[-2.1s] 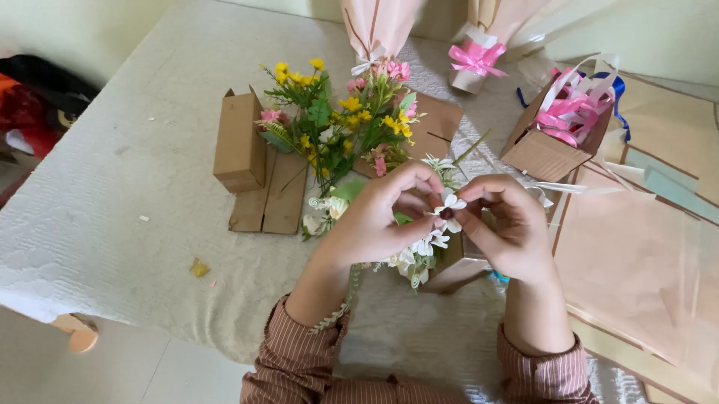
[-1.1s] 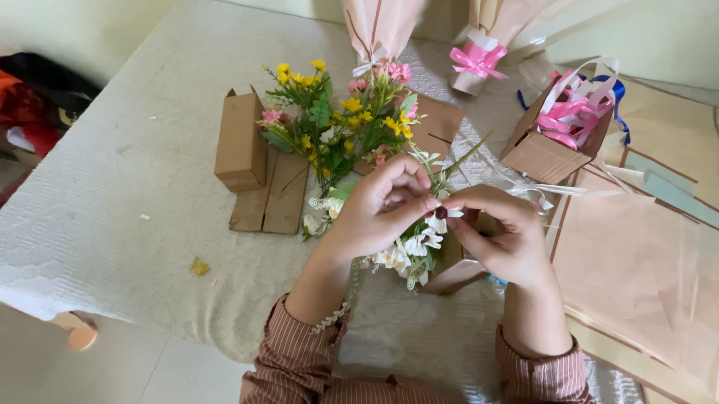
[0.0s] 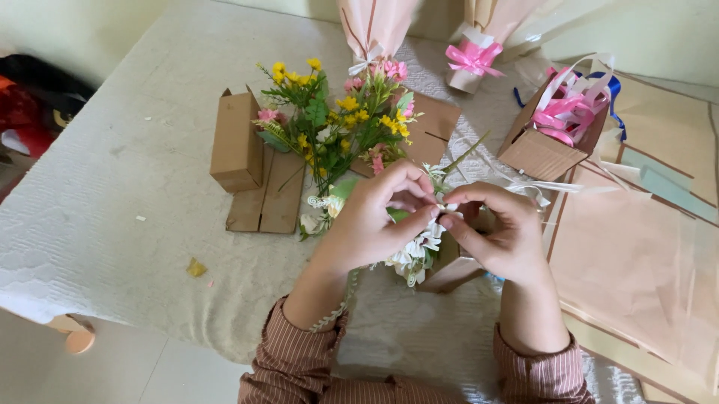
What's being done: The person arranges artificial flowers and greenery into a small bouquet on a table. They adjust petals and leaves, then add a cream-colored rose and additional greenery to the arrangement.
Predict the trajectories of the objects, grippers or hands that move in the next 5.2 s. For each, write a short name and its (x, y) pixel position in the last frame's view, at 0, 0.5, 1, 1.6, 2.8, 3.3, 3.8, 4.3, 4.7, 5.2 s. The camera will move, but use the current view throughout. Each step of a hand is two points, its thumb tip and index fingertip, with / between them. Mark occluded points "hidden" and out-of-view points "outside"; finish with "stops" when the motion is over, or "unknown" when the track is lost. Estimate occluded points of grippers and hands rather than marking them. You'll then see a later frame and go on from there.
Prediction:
bunch of white daisies with cream rose and greenery: (422, 229) (421, 228) (423, 227) (424, 227) (432, 216) (430, 220) (430, 223) (429, 222) (436, 220) (429, 221)
left hand: (435, 211)/(434, 192) (433, 207)/(431, 193) (433, 211)/(424, 201) (435, 212)/(434, 189) (437, 191)/(422, 191) (447, 224)/(434, 200) (434, 211)/(441, 193) (429, 204)/(438, 187) (437, 199)/(442, 187) (429, 200)/(427, 194)
right hand: (442, 217)/(449, 205) (449, 205)/(452, 206) (452, 203)/(458, 203) (452, 201)/(457, 198) (433, 241)/(463, 173) (451, 203)/(462, 187) (450, 204)/(453, 200) (459, 196)/(456, 194) (457, 202)/(465, 185) (438, 210)/(435, 199)

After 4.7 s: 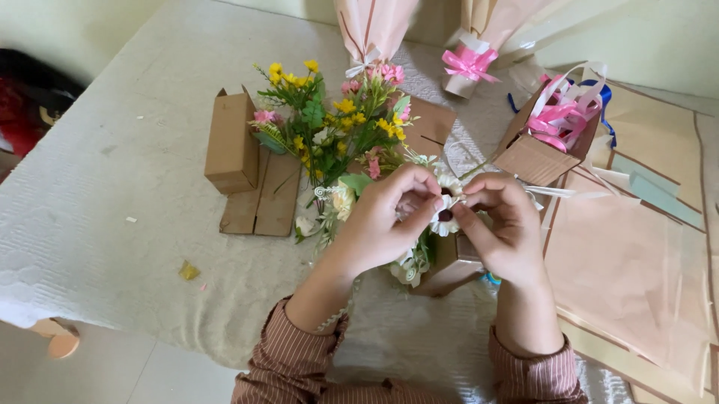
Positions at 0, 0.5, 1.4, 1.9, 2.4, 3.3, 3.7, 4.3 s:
left hand: (435, 204)/(440, 192) (427, 204)/(425, 199) (443, 221)/(435, 207) (425, 208)/(422, 195) (421, 206)/(425, 201) (423, 208)/(421, 189) (423, 212)/(422, 191) (426, 203)/(423, 187)
right hand: (454, 207)/(462, 190) (435, 215)/(433, 204) (434, 228)/(434, 196) (437, 224)/(434, 211) (446, 216)/(449, 202) (451, 212)/(439, 217) (446, 209)/(436, 193) (444, 213)/(450, 192)

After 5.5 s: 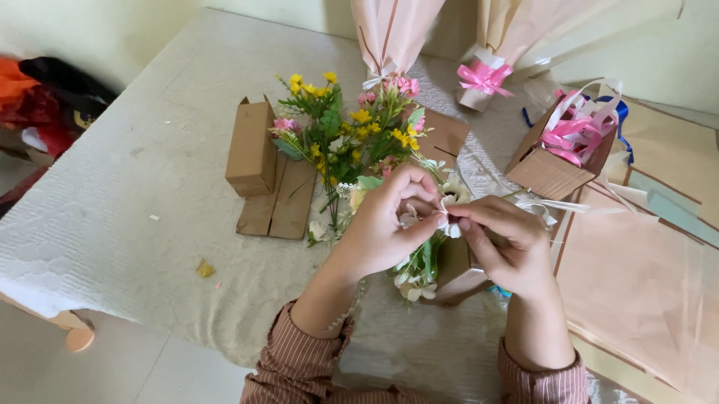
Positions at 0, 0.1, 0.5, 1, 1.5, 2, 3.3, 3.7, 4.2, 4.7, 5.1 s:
left hand: (440, 216)/(434, 190) (442, 218)/(437, 188) (442, 223)/(435, 191) (441, 218)/(436, 200) (437, 218)/(433, 202) (436, 221)/(438, 204) (446, 223)/(442, 212) (444, 225)/(433, 219) (449, 221)/(448, 213) (435, 226)/(429, 201) (424, 234)/(431, 214)
right hand: (460, 216)/(447, 210) (464, 215)/(453, 206) (455, 226)/(451, 210) (449, 234)/(452, 213) (447, 236)/(450, 214) (459, 240)/(474, 203) (455, 226)/(475, 217) (463, 220)/(480, 217) (459, 221)/(476, 215) (459, 219)/(478, 211) (472, 209)/(491, 204)

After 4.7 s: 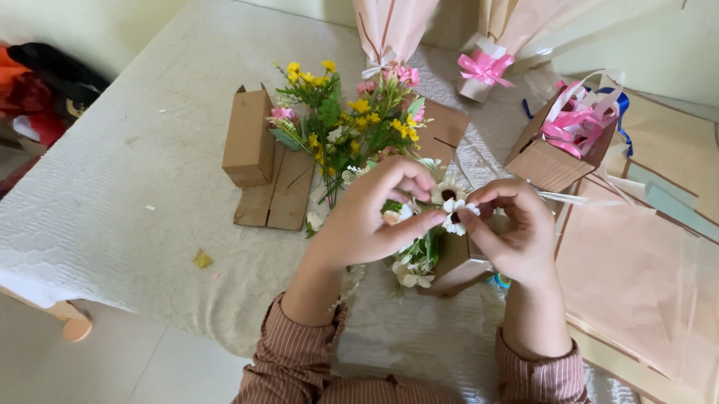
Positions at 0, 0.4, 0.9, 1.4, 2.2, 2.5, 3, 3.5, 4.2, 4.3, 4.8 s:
left hand: (437, 216)/(432, 190) (425, 224)/(433, 204) (438, 221)/(448, 205) (434, 209)/(448, 205) (439, 209)/(450, 196) (443, 216)/(452, 198) (437, 222)/(448, 195) (433, 226)/(445, 200) (433, 211)/(440, 192) (435, 209)/(442, 190) (438, 218)/(446, 194)
right hand: (460, 210)/(480, 201) (473, 200)/(493, 195) (449, 222)/(459, 204) (458, 211)/(458, 210) (451, 222)/(464, 202) (455, 215)/(463, 203) (457, 215)/(474, 205) (458, 218)/(480, 209) (449, 231)/(465, 210) (448, 231)/(464, 210) (455, 216)/(465, 210)

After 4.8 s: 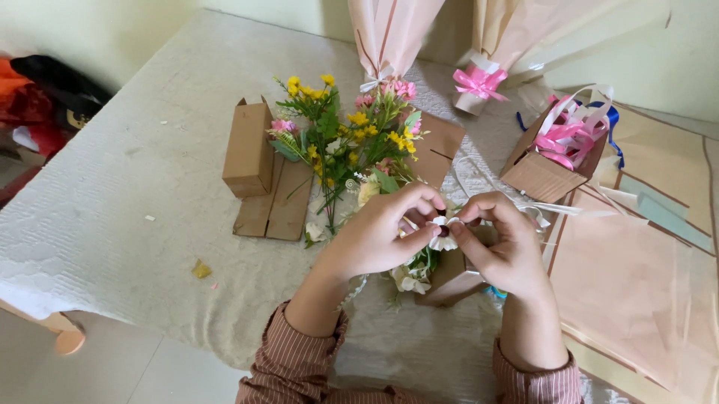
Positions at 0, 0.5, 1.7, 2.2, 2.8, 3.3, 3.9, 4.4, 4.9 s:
bunch of white daisies with cream rose and greenery: (428, 237) (426, 238) (425, 248) (459, 219) (469, 221) (448, 231) (429, 210) (414, 217) (403, 209)
left hand: (435, 230)/(443, 206) (440, 220)/(439, 205) (426, 249)/(415, 243) (390, 269)/(379, 243) (411, 237)/(408, 223) (422, 194)/(416, 197) (415, 195)/(409, 195) (406, 205)/(420, 191) (414, 209)/(409, 191)
right hand: (452, 227)/(462, 222) (448, 232)/(460, 223) (465, 240)/(473, 247) (477, 200)/(471, 192) (476, 192)/(486, 178) (476, 214)/(485, 174) (449, 222)/(452, 178) (436, 232)/(430, 192) (478, 221)/(470, 200)

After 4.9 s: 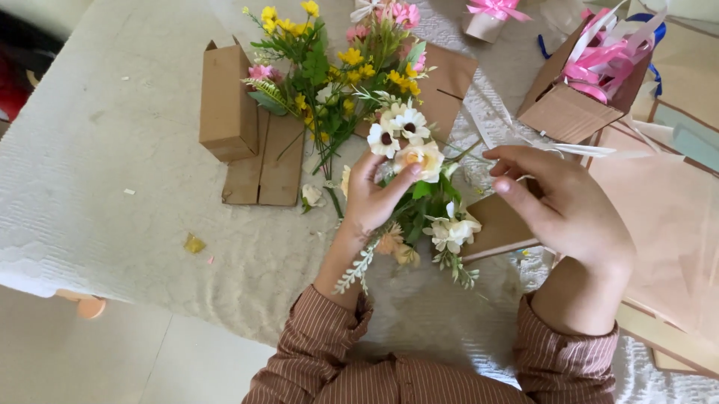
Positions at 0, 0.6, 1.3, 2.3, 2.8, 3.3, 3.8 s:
bunch of white daisies with cream rose and greenery: (407, 168) (413, 167) (443, 180) (438, 182) (439, 181) (445, 179) (451, 181)
small brown cardboard box: (497, 227) (592, 210) (498, 132) stops
left hand: (420, 167)/(413, 146) (426, 177)/(415, 154) (463, 197)/(450, 170) (442, 178)/(444, 177) (440, 180)/(444, 176) (464, 197)/(450, 178) (459, 200)/(455, 182)
right hand: (498, 182)/(487, 155) (622, 206)/(627, 185) (504, 140)/(504, 133) (473, 182)/(470, 176) (469, 191)/(467, 173) (473, 196)/(479, 173) (481, 187)/(485, 170)

